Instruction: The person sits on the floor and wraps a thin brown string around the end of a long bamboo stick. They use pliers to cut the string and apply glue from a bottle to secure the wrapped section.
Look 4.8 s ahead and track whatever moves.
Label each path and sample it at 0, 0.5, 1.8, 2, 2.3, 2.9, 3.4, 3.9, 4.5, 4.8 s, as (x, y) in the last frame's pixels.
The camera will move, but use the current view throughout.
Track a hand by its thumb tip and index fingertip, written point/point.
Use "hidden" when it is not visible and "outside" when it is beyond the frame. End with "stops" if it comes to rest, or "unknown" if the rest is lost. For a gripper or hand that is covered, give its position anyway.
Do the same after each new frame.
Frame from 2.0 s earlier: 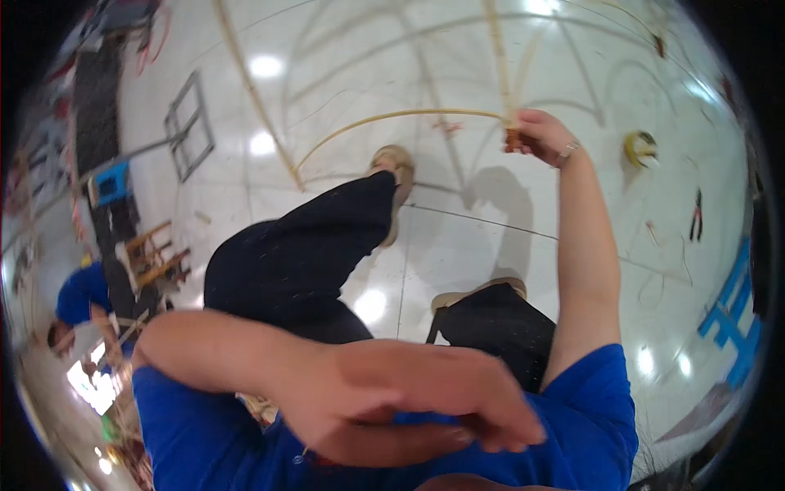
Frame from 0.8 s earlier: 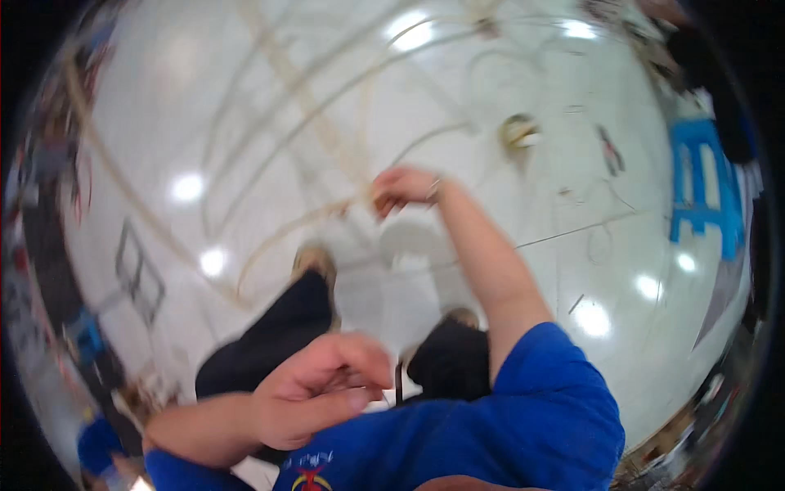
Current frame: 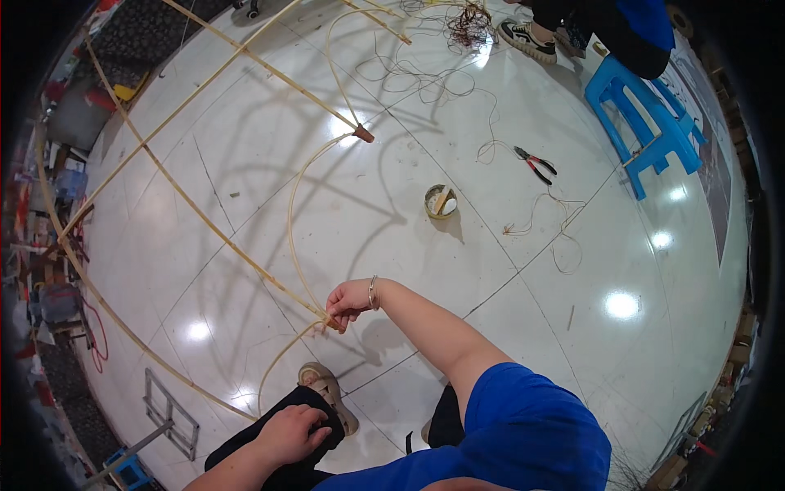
short piece of brown string: (334, 324) (334, 324) (336, 322) (336, 323) (336, 323) (336, 325) (340, 326) (375, 305) (340, 327) (343, 325)
bamboo stick frame: (229, 243) (230, 244) (238, 253) stops
left hand: (329, 433)/(324, 420) (339, 436)/(333, 422) (344, 443)/(339, 429) (344, 444)/(341, 431) (348, 444)/(345, 429) (357, 446)/(350, 431) (356, 448)/(353, 429) (354, 449)/(351, 432) stops
right hand: (331, 314)/(333, 318) (331, 314)/(334, 318) (335, 307)/(334, 315) (346, 274)/(337, 282) (330, 310)/(326, 306) (321, 320)/(324, 313) (342, 345)/(344, 348) (394, 304)/(392, 307) (337, 327)/(334, 328) (342, 330)/(348, 324)

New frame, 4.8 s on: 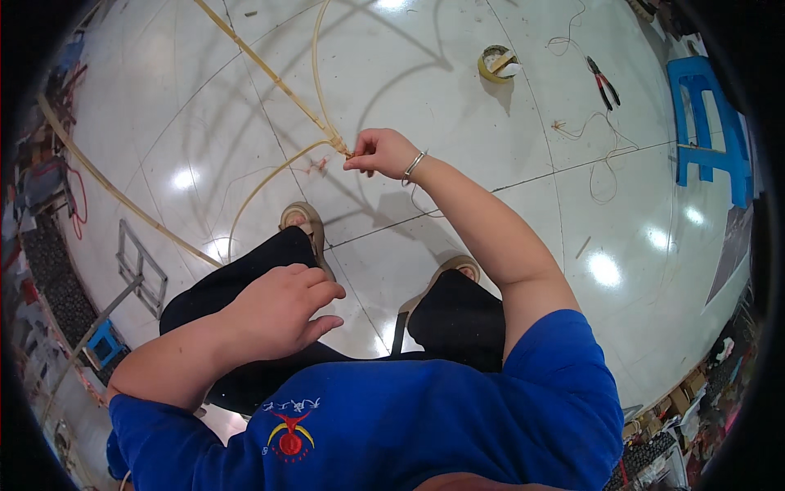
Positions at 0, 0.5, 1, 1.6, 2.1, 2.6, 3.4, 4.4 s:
short piece of brown string: (351, 160) (348, 158) (389, 163) (654, 66) (646, 154) stops
left hand: (335, 325)/(338, 297) (337, 327)/(340, 300) (341, 324)/(344, 298) (342, 312)/(344, 285) (345, 275)/(343, 252) (387, 263)/(384, 241) (384, 253)/(382, 230) (355, 279)/(354, 249)
right hand: (349, 165)/(357, 161) (348, 172)/(342, 160) (409, 159)/(411, 154) (684, 99)/(690, 100) (683, 106)/(685, 119) (683, 120)/(681, 116) (684, 110)/(683, 103) (576, 53)/(598, 44)

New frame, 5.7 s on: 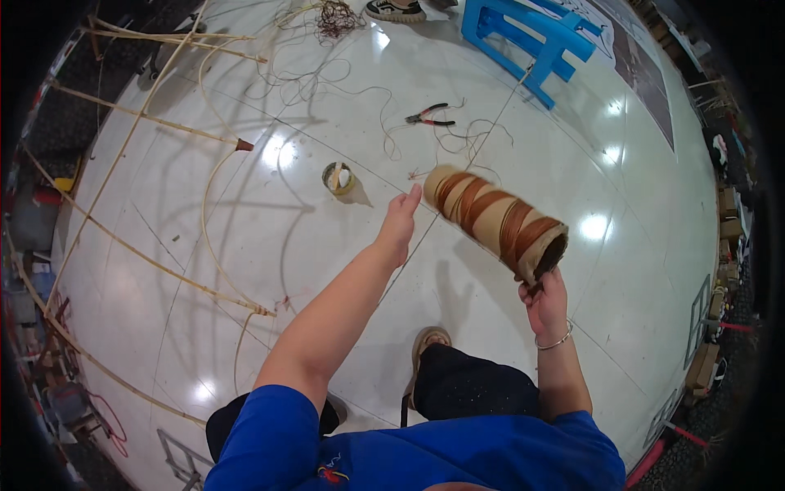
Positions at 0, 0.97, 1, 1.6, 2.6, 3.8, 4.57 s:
cardboard spool of brown string: (494, 221) (365, 313) (365, 311) (368, 325) (371, 358) stops
red and black pliers: (429, 117) (429, 117) (429, 117) (429, 117) (429, 117) (426, 118) (481, 101)
yellowish glue cup with stick: (339, 178) (339, 178) (339, 178) (339, 178) (339, 177) (392, 196) (392, 196)
long brown string: hidden (307, 280) (307, 280) (307, 280) (357, 262) (292, 241) (323, 272)
left hand: (416, 187)/(402, 195) (323, 319)/(330, 315) (324, 323)/(329, 317) (331, 363)/(340, 346) (357, 294)/(342, 280) (298, 233)/(313, 234) (261, 169)/(266, 163)
right hand: (541, 269)/(535, 252) (445, 325)/(430, 325) (442, 331)/(427, 331) (431, 301)/(433, 295) (348, 181)/(349, 161) (430, 136)/(431, 130) (496, 88)/(485, 92)

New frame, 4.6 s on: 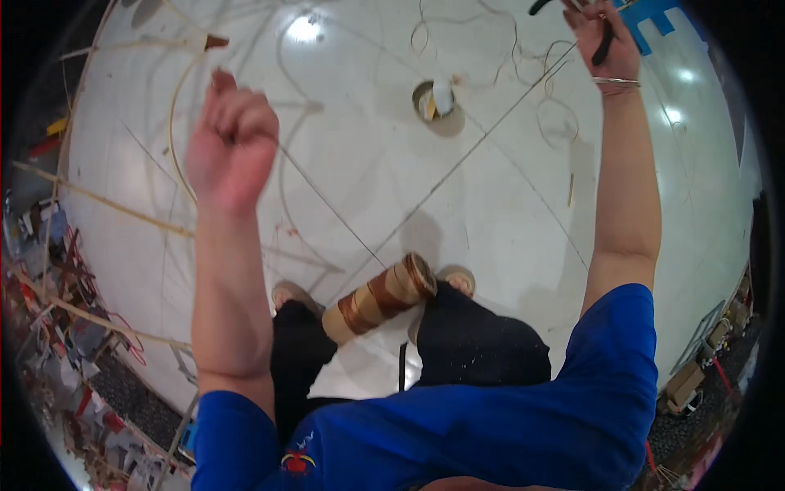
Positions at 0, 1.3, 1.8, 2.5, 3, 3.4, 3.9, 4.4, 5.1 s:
red and black pliers: (583, 15) (404, 212) (445, 192) stops
long brown string: (321, 203) (384, 236) (396, 222) (312, 248) (286, 253) (283, 251) (282, 252) (274, 264) (280, 251)
bamboo stick frame: (129, 211) (129, 211) (129, 211) (129, 211) (129, 211) (169, 261) (179, 256) (189, 252) (189, 257)
left hand: (212, 88)/(213, 81) (210, 37)/(239, 38) (183, 478)/(214, 462) (216, 290)/(221, 289) (246, 262)/(239, 247) (259, 254)/(256, 246) stops
right hand: (602, 8)/(585, 6) (432, 206)/(434, 198) (429, 210)/(433, 203) (315, 230)/(315, 223) (279, 261)/(283, 257) (275, 261)/(279, 258) (279, 258)/(279, 251) (263, 279)/(264, 278) (272, 255)/(268, 254)

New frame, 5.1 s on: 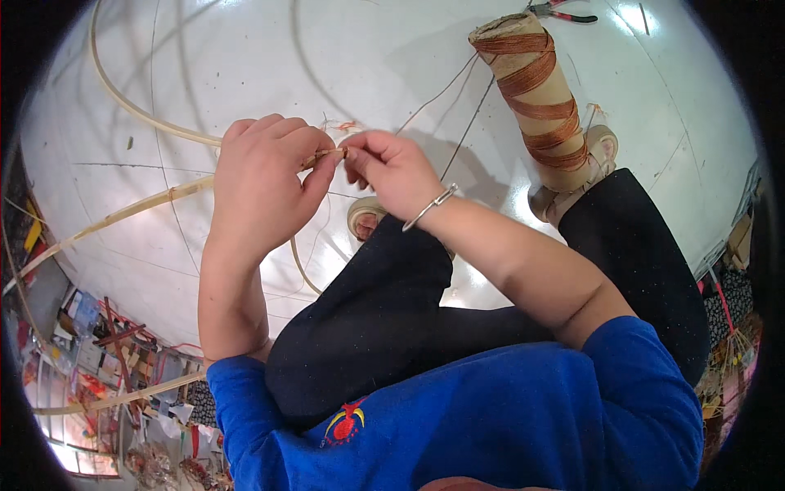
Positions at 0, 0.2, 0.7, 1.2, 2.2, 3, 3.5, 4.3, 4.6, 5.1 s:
long brown string: (345, 152) (341, 160) (351, 162) (346, 141) (343, 137) (343, 138) (339, 163) (338, 172) (343, 140) (339, 139)
left hand: (327, 156)/(319, 152) (328, 155)/(320, 151) (326, 152)/(340, 140) (327, 155)/(343, 146) (328, 155)/(334, 148) (329, 153)/(330, 151) stops
right hand: (344, 153)/(335, 157) (343, 180)/(336, 180) (369, 169)/(369, 168) (352, 148)/(342, 148) (351, 134)/(345, 129) (363, 132)/(355, 129) (345, 184)/(342, 190) (357, 189)/(362, 191) (355, 141)/(349, 143) (358, 134)/(353, 128)

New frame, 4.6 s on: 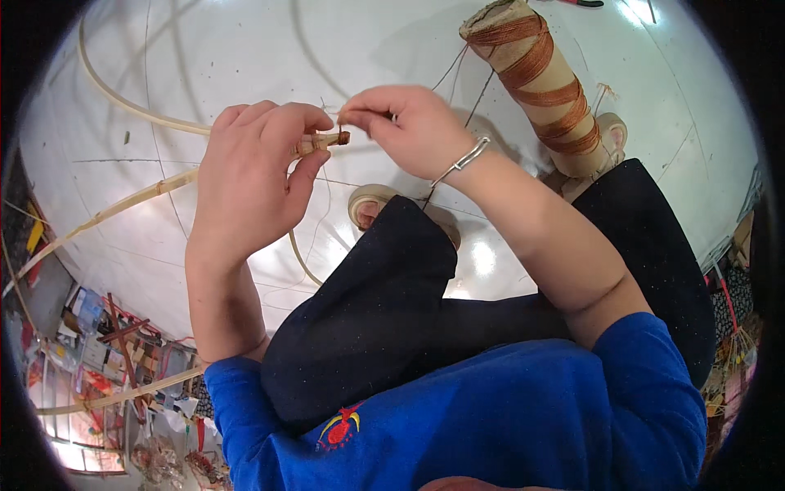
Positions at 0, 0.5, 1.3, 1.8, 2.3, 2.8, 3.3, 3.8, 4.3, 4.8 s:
long brown string: (341, 126) (335, 126) (336, 149) (340, 125) (349, 145) (333, 166) (343, 144) (327, 123) (328, 158) (330, 127)
left hand: (318, 148)/(324, 134) (315, 150)/(326, 140) (307, 158)/(330, 133) (308, 159)/(323, 138) (326, 156)/(317, 147) (312, 158)/(327, 139) (304, 156)/(318, 125) (301, 156)/(319, 112) (308, 154)/(322, 118) (312, 154)/(316, 117)
right hand: (352, 125)/(346, 129) (355, 117)/(349, 112) (343, 172)/(333, 169) (350, 112)/(345, 113) (366, 134)/(361, 126) (343, 188)/(335, 188) (344, 156)/(340, 159) (341, 107)/(341, 107) (337, 184)/(332, 181) (342, 101)/(336, 103)

